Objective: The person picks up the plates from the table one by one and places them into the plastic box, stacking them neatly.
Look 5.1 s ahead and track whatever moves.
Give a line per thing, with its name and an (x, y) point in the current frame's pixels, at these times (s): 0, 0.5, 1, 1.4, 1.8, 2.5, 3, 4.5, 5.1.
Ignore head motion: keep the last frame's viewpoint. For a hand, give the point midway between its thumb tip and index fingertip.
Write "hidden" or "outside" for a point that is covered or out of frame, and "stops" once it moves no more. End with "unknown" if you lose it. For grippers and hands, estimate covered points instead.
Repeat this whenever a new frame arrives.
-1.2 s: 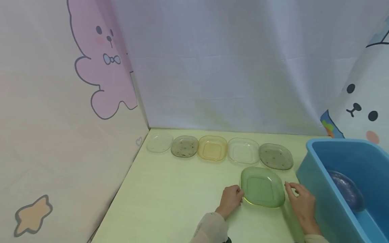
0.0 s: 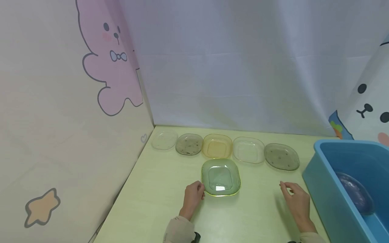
green glass plate with gold rim: (221, 177) (222, 171) (222, 166) (223, 169) (224, 170) (225, 172) (225, 172) (236, 163) (251, 147)
left hand: (203, 188) (203, 183) (202, 178) (203, 179) (204, 181) (204, 183) stops
right hand: (281, 185) (280, 184) (277, 183) (270, 180) (253, 176) (243, 183) (245, 184) (255, 176) (272, 162)

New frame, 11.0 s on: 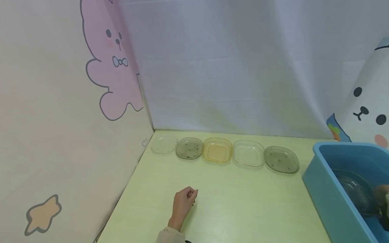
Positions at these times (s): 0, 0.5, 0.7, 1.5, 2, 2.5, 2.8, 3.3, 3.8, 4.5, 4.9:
left hand: (196, 194) (196, 193) (196, 193) (198, 191) (196, 187) (197, 186) (193, 181) (174, 162) (166, 156) (166, 156) (161, 156)

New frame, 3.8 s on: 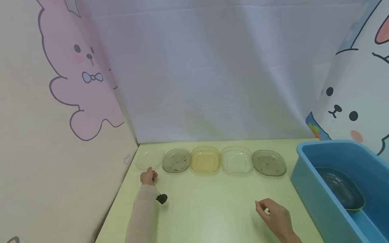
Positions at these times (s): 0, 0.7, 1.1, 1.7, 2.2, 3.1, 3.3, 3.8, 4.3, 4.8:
clear textured plate: (149, 160) (150, 159) (147, 158) (146, 163) (178, 181) (224, 193) (225, 195) stops
left hand: (152, 170) (152, 170) (147, 171) (141, 181) (166, 202) (205, 209) stops
right hand: (258, 206) (261, 207) (261, 209) (264, 206) (267, 208) (248, 198) (247, 200) (244, 206) stops

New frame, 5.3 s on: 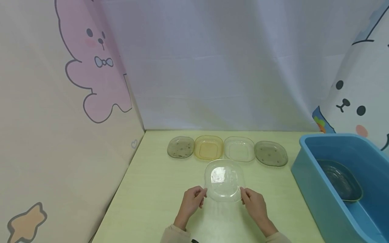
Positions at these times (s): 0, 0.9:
clear textured plate: (224, 180) (240, 161)
right hand: (241, 194) (256, 176)

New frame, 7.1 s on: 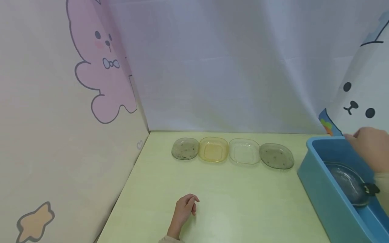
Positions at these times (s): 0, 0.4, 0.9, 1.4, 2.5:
left hand: (196, 200) (197, 200) (196, 200) (186, 185) (182, 161)

